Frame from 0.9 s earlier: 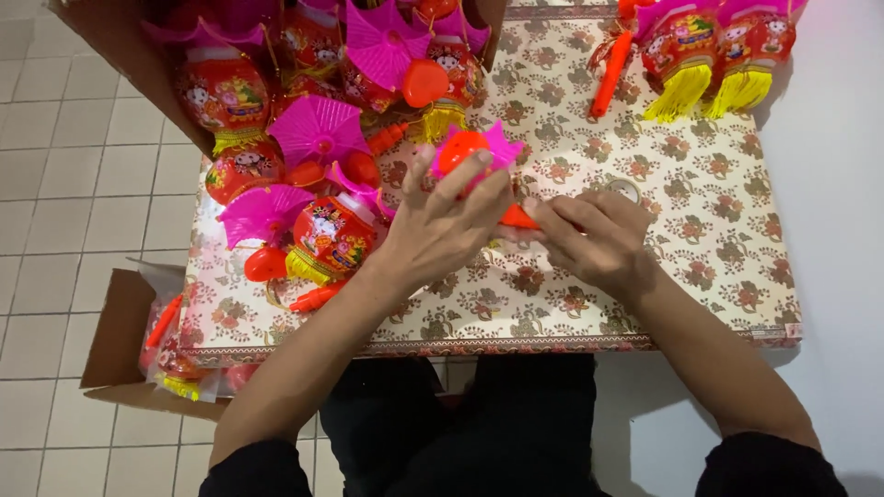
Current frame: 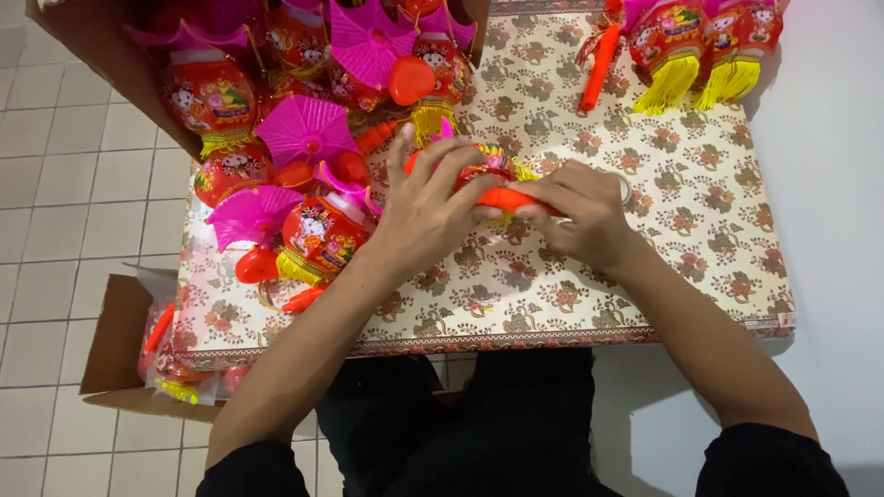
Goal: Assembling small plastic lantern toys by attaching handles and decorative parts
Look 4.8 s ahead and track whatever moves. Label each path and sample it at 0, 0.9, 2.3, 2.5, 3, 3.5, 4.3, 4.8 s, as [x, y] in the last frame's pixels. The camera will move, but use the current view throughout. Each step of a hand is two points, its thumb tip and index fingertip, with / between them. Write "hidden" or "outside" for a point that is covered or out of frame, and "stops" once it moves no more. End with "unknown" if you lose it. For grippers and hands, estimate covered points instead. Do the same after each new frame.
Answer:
red lantern with pink top and yellow tassel: [483, 168] [491, 168] [474, 176] [471, 176] [471, 176] [469, 170] [469, 163] [464, 162]
red plastic handle tube: [522, 204] [505, 216] [651, 177] [677, 170] [666, 164] [586, 198] [532, 188] [509, 191]
left hand: [507, 212]/[495, 180] [498, 194]/[464, 211] [487, 202]/[467, 206] [490, 205]/[466, 212] [491, 209]/[466, 215] [500, 219]/[497, 192] [486, 199]/[484, 174] [478, 200]/[482, 183]
right hand: [520, 211]/[513, 192] [507, 217]/[492, 196] [631, 187]/[626, 164] [669, 167]/[661, 172] [627, 187]/[613, 184] [555, 207]/[565, 185] [507, 197]/[505, 190] [505, 171]/[493, 167]

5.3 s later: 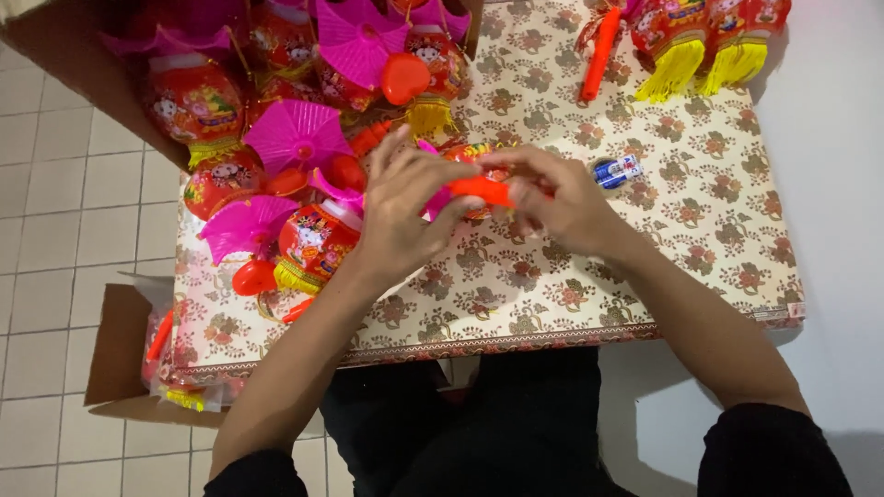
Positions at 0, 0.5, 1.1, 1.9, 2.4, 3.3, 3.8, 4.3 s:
red lantern with pink top and yellow tassel: [470, 166] [473, 169] [469, 170] [456, 174] [514, 137] [580, 87] [562, 106] [561, 117]
red plastic handle tube: [508, 197] [507, 194] [512, 224] [496, 198] [555, 180] [620, 131] [623, 141] [624, 147]
left hand: [481, 198]/[478, 169] [480, 202]/[473, 172] [486, 221]/[490, 192] [481, 212]/[479, 184] [425, 194]/[410, 102] [480, 192]/[494, 201] [487, 196]/[490, 197] [485, 218]/[477, 175]
right hand: [508, 185]/[485, 160] [492, 209]/[493, 180] [504, 200]/[479, 206] [471, 217]/[471, 163] [570, 135]/[562, 109] [616, 104]/[587, 94] [627, 112]/[586, 97] [644, 131]/[588, 94]

